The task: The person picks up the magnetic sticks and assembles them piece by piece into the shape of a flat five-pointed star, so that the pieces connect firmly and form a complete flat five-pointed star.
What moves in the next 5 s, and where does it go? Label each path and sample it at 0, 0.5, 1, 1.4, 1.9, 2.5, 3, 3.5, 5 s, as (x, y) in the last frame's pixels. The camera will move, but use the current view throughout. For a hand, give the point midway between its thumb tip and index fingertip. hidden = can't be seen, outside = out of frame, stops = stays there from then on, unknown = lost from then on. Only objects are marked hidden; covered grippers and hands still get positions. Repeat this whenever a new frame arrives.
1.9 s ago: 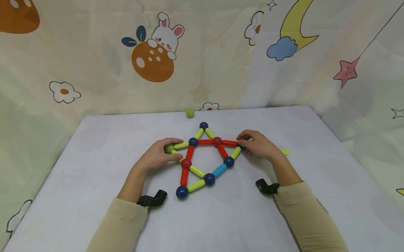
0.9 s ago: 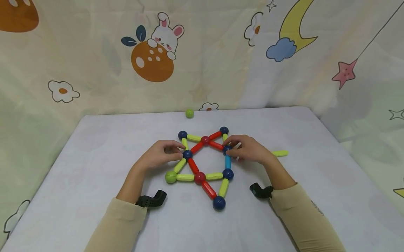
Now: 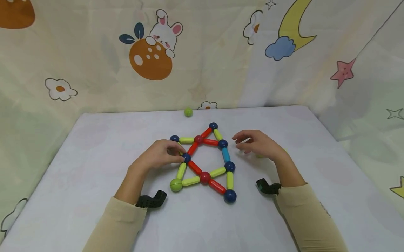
lime green magnetic stick: hidden hidden (262, 156) (263, 153) (263, 150) (250, 137) (231, 137) (227, 139) (228, 140)
left hand: (185, 159) (186, 157) (185, 152) stops
right hand: (235, 144) (223, 145) (235, 142) (262, 154) (264, 152) (249, 139) (230, 139) (227, 140) (237, 140)

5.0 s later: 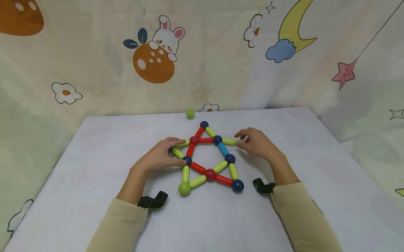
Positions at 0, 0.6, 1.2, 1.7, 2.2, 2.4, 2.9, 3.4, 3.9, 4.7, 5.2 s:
lime green magnetic stick: hidden (277, 155) (269, 146) (256, 145) (246, 144) (243, 145) (240, 149) (238, 152) stops
left hand: (187, 152) (186, 153) (186, 153) (186, 153) (186, 153) (186, 153) (186, 153) (186, 153) (186, 153) (180, 146) (174, 145)
right hand: (239, 142) (278, 154) (269, 147) (257, 146) (247, 145) (244, 144) (241, 148) (240, 148) (241, 139) (213, 116) (196, 110)

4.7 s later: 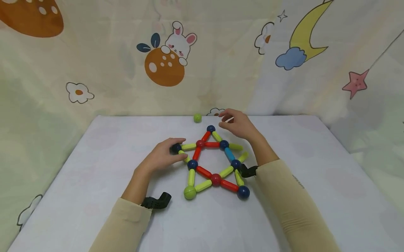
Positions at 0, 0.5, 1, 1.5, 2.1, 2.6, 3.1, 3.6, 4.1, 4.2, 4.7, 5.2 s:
green magnetic ball: (198, 118) (198, 118) (197, 118) (198, 122) (201, 113) (209, 115) (221, 121) (236, 129) (251, 141) (252, 145) (249, 148) (248, 148)
right hand: (221, 120) (204, 114) (199, 116) (197, 121) (201, 112) (210, 113) (222, 121) (237, 128) (253, 140) (253, 143) (251, 147) (250, 148)

